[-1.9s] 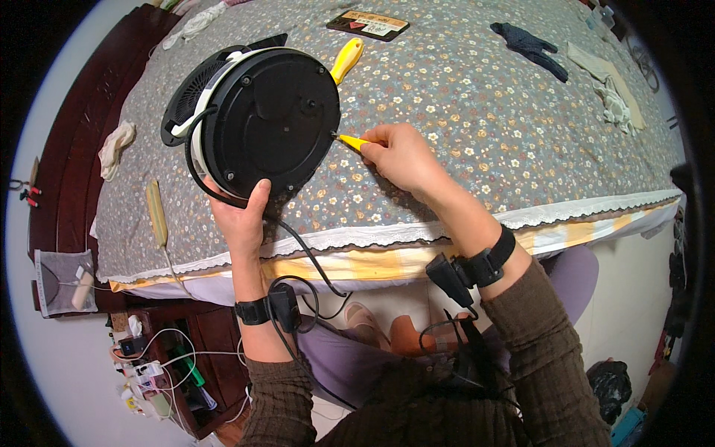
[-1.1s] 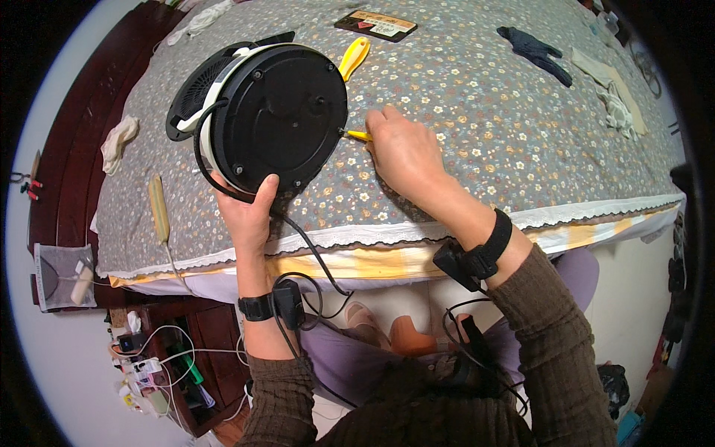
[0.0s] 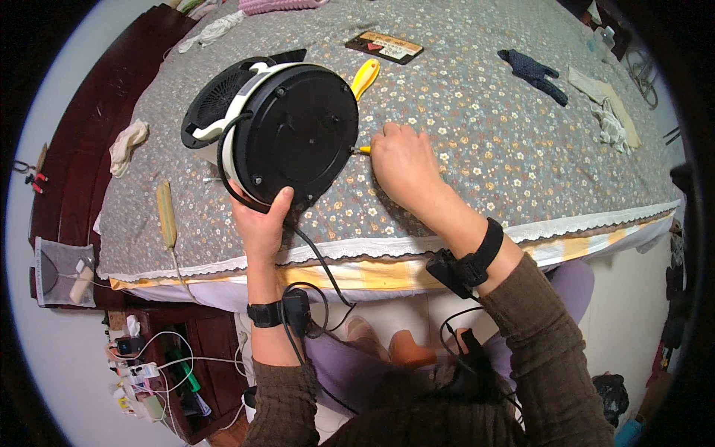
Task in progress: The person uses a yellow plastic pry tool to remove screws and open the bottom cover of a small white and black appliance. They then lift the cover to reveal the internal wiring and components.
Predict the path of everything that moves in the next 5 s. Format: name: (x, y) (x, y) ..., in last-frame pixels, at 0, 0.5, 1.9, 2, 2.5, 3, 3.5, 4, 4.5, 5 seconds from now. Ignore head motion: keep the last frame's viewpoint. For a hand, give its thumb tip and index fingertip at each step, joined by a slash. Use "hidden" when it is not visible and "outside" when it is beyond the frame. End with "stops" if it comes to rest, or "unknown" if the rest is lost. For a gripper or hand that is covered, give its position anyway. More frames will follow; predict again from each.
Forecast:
yellow pen-shaped screwdriver tool: (371, 150) (377, 100) (377, 101) (377, 101) (377, 91) (373, 88) (369, 92) (363, 80) (322, 97) (324, 97)
right hand: (381, 151)/(381, 150) (378, 103)/(374, 97) (373, 107)/(376, 105) (373, 107)/(377, 106) (374, 92)/(386, 96) (379, 89)/(386, 83) (384, 98)/(385, 99) (367, 86)/(371, 85) (331, 101)/(328, 91) (334, 100)/(335, 90)

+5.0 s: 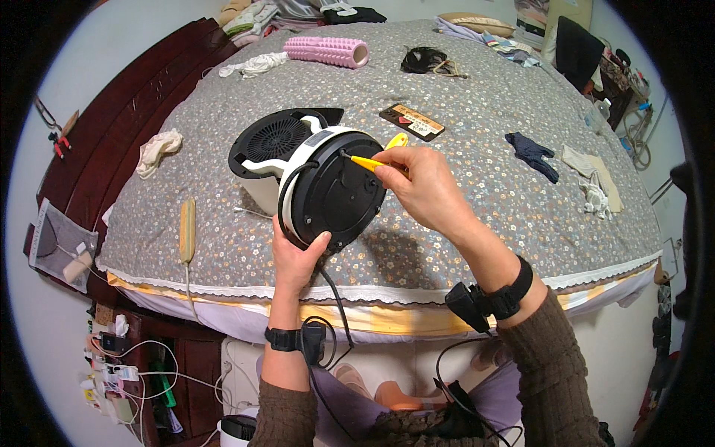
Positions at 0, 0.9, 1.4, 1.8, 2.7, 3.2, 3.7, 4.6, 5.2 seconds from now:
yellow pen-shaped screwdriver tool: (377, 167) (377, 166) (374, 165) (372, 160) (373, 153) (440, 165) (454, 196) stops
left hand: (328, 234)/(297, 207) (328, 234)/(295, 205) (330, 234)/(298, 206) (330, 233)/(298, 205) (331, 232)/(299, 207) (318, 230)/(294, 202) (305, 233)/(303, 202) (303, 241)/(309, 206) (316, 240)/(299, 203)
right hand: (379, 169)/(378, 160) (379, 168)/(377, 159) (377, 168)/(380, 168) (380, 164)/(395, 168) (386, 150)/(384, 145) (437, 167)/(442, 155) (380, 148)/(374, 136) (373, 157)/(378, 145) (377, 151)/(384, 145)

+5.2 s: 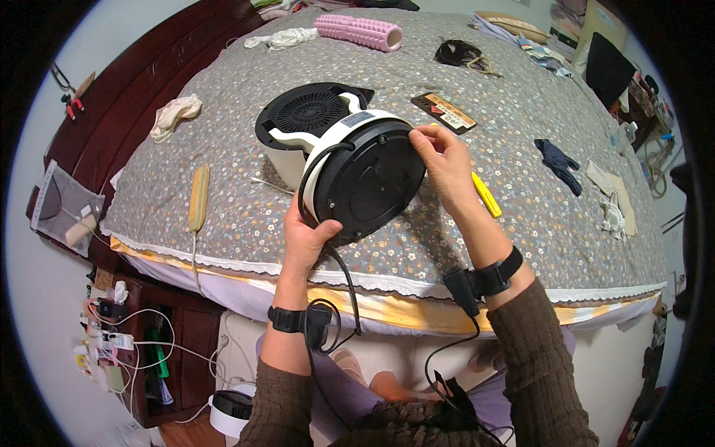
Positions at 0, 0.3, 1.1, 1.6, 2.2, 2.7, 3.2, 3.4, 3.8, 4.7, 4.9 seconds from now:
yellow pen-shaped screwdriver tool: (485, 193) (485, 193) (485, 193) (485, 193) (470, 172) (448, 166) (443, 165) (443, 164) (444, 163) (448, 155) (449, 150)
left hand: (340, 221)/(323, 180) (350, 216)/(326, 182) (370, 207)/(339, 182) (367, 209)/(337, 181) (361, 208)/(326, 179) stops
right hand: (411, 137)/(417, 132) (424, 166)/(433, 158) (360, 200)/(365, 199) (412, 193)/(422, 176) (478, 185)/(476, 176) (455, 183)/(445, 167) (451, 180)/(439, 168) (451, 179)/(441, 167) (452, 173)/(438, 168) (445, 166)/(449, 152) (442, 157)/(448, 149)

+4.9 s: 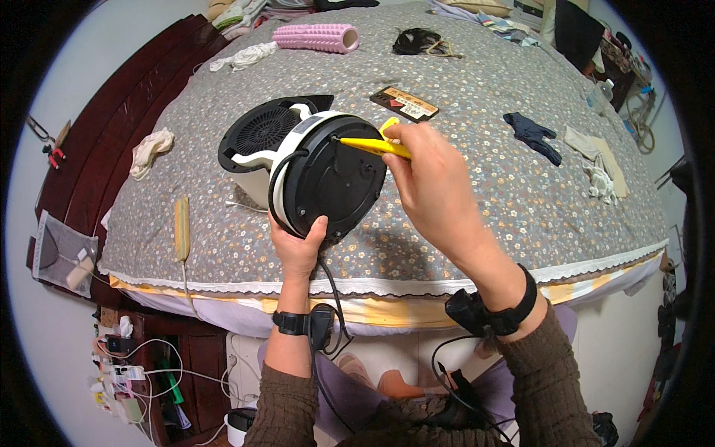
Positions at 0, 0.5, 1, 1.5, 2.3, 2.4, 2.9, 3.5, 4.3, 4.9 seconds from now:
yellow pen-shaped screwdriver tool: (383, 148) (379, 145) (378, 145) (385, 164) (345, 231) (345, 230) (342, 233) (342, 230) (405, 185) (420, 159)
left hand: (325, 218)/(289, 191) (326, 217)/(290, 191) (326, 215)/(292, 193) (327, 214)/(296, 196) (329, 215)/(299, 201) (329, 216)/(299, 201) (328, 214)/(299, 200) (328, 214)/(299, 200) (318, 216)/(282, 191) (299, 218)/(269, 195)
right hand: (385, 154)/(392, 144) (389, 150)/(385, 135) (395, 152)/(393, 138) (401, 177)/(398, 160) (364, 239)/(365, 230) (364, 241)/(365, 232) (359, 241)/(356, 233) (353, 237)/(364, 226) (404, 199)/(407, 191) (407, 170)/(405, 162)

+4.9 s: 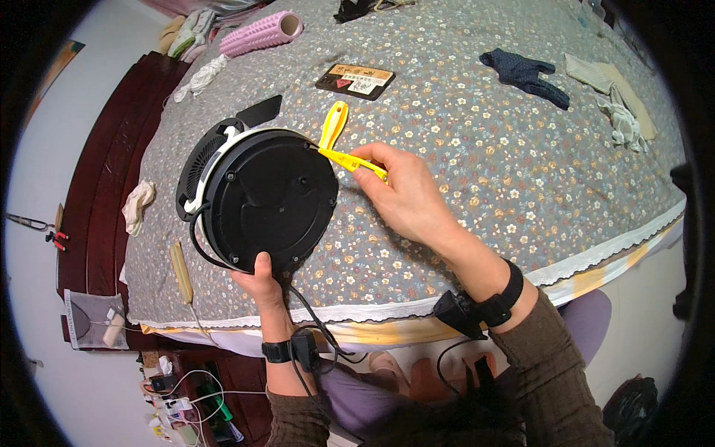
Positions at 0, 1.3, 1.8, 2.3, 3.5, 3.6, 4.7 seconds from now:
yellow pen-shaped screwdriver tool: (353, 163) (347, 153) (347, 151) (346, 148) (342, 143) (344, 144) (365, 207)
right hand: (356, 172)/(356, 159) (349, 161)/(349, 150) (344, 149)/(357, 146) (349, 146)/(356, 136) (349, 141)/(351, 137) (351, 143)/(354, 139) (369, 207)/(375, 206)

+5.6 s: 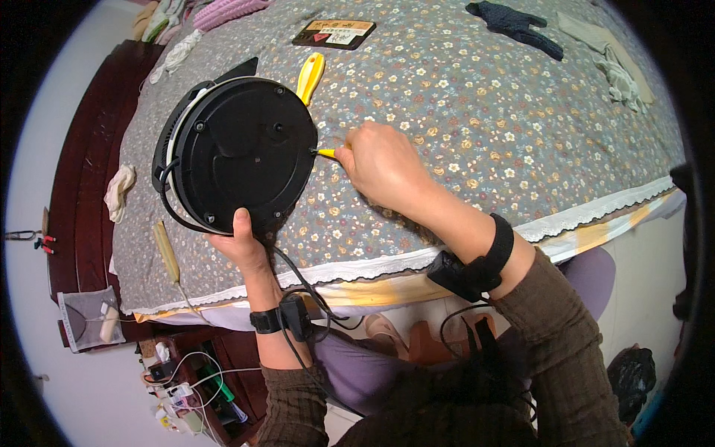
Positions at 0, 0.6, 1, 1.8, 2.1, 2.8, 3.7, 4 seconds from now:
yellow pen-shaped screwdriver tool: (337, 154) (337, 153) (335, 148) (322, 226) (321, 222) (319, 217) (320, 208) (321, 205)
left hand: (242, 207)/(211, 190) (243, 208)/(211, 190) (245, 206)/(214, 189) (254, 198)/(213, 182) stops
right hand: (347, 159)/(355, 155) (348, 156)/(354, 152) (345, 139)/(343, 135) (326, 225)/(333, 227) (326, 220)/(335, 225) (320, 219)/(325, 218) (322, 215)/(330, 202) (325, 206)/(332, 196)

